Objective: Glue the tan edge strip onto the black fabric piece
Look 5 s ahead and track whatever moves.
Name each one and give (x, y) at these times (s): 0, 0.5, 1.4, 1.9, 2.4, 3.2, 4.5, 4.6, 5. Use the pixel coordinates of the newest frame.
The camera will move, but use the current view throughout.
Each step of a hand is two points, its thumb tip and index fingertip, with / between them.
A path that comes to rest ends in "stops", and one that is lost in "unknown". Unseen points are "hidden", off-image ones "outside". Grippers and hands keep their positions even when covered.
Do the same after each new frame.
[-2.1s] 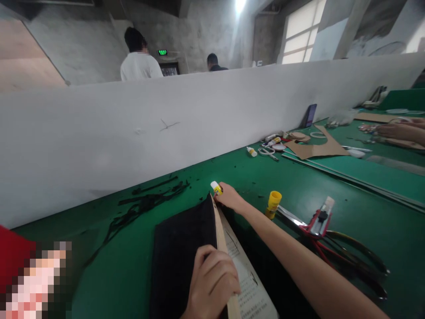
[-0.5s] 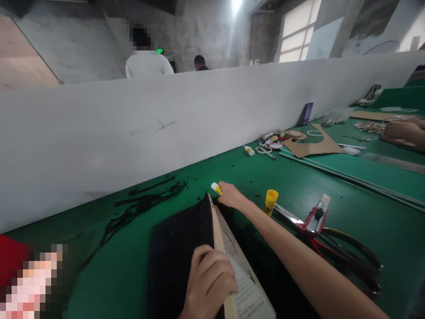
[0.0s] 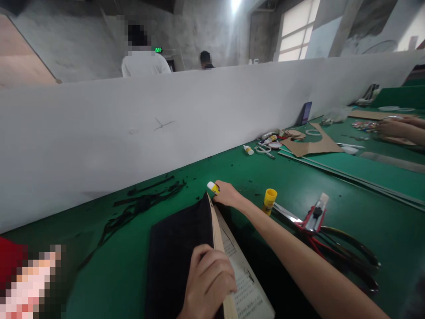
yellow and white glue stick: (214, 188) (216, 188) (216, 188) (212, 189) (212, 188) (211, 188) (212, 185) (212, 186) (211, 180)
left hand: (229, 280)/(233, 297) (231, 283)/(233, 296) (241, 273)/(241, 289) (217, 273)/(228, 283) (222, 276)/(230, 297) (238, 293)/(236, 301) (237, 291)/(237, 299) (238, 286)/(235, 298) (239, 292)/(237, 298)
right hand: (215, 199)/(215, 192) (220, 199)/(219, 192) (217, 199)/(217, 192) (214, 199)/(214, 192) (212, 195)/(215, 192) (214, 197)/(212, 191) (215, 193)/(214, 188) (215, 195)/(213, 190) (210, 187)/(212, 185)

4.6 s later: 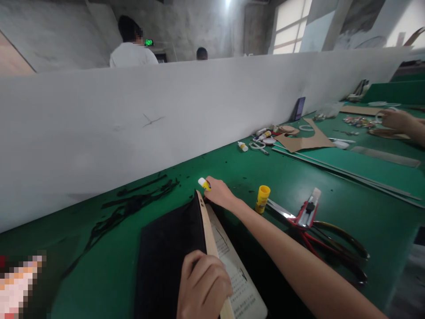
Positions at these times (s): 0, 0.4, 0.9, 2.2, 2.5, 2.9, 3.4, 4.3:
left hand: (228, 291)/(227, 301) (230, 298)/(229, 302) (231, 291)/(229, 302) (226, 279)/(226, 300) (225, 281)/(227, 301) (225, 278)/(227, 301) (225, 279)/(229, 302) (225, 283)/(228, 302)
right hand: (209, 193)/(207, 188) (204, 186)/(205, 183) (211, 185)/(210, 181) (208, 186)/(207, 182) (209, 190)/(207, 186) (211, 192)/(209, 189) (209, 193)/(209, 191) (209, 195)/(206, 192)

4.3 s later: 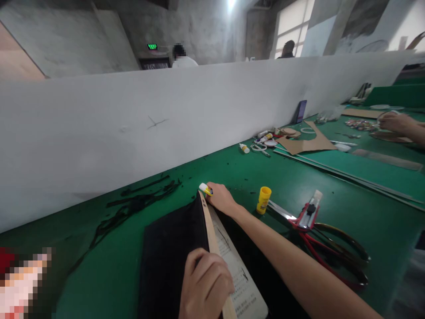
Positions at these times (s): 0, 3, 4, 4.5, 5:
black fabric-covered book: (188, 261) hidden (186, 252) (183, 252) (180, 256)
yellow and white glue stick: (207, 190) (217, 182) stops
right hand: (210, 196)/(207, 193) (215, 197)/(217, 198) (207, 205)/(207, 210) (210, 207)/(203, 210) (209, 207)/(204, 208)

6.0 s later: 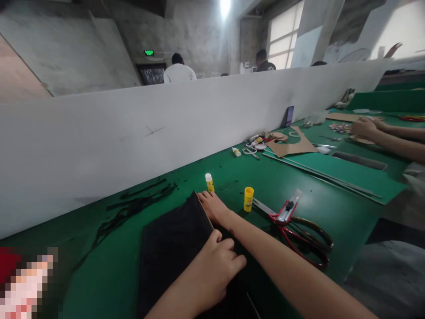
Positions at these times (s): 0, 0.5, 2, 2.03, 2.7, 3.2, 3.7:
black fabric-covered book: (183, 257) (183, 251) (185, 257) (185, 258) (187, 261) (192, 261) (200, 263)
left hand: (227, 272)/(236, 270) (235, 272)/(232, 276) (271, 292)/(269, 284) (272, 292)/(267, 286) (254, 279)/(247, 258) unknown
right hand: (197, 208)/(196, 205) (197, 207)/(195, 203) (203, 201)/(196, 198) (204, 199)/(197, 197) (205, 206)/(201, 196) (187, 217)/(189, 202) (191, 217)/(195, 200)

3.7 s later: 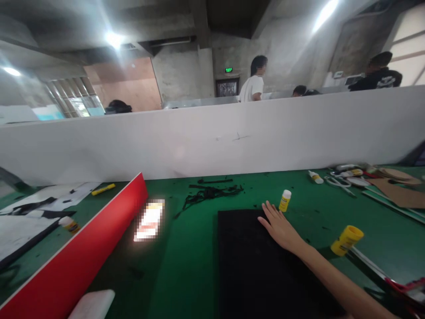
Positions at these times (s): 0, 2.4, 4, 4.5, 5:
black fabric-covered book: (262, 266) (291, 243) (303, 238) (302, 229) (300, 232)
red-handled scissors: (398, 292) (398, 292) (398, 292) (352, 233) (323, 196)
left hand: (329, 283)/(331, 277) (258, 245)/(233, 205) (268, 209)/(273, 207) (257, 210)/(265, 212) (260, 212)/(274, 205)
right hand: (260, 219)/(263, 205) (382, 178)/(368, 207) unknown

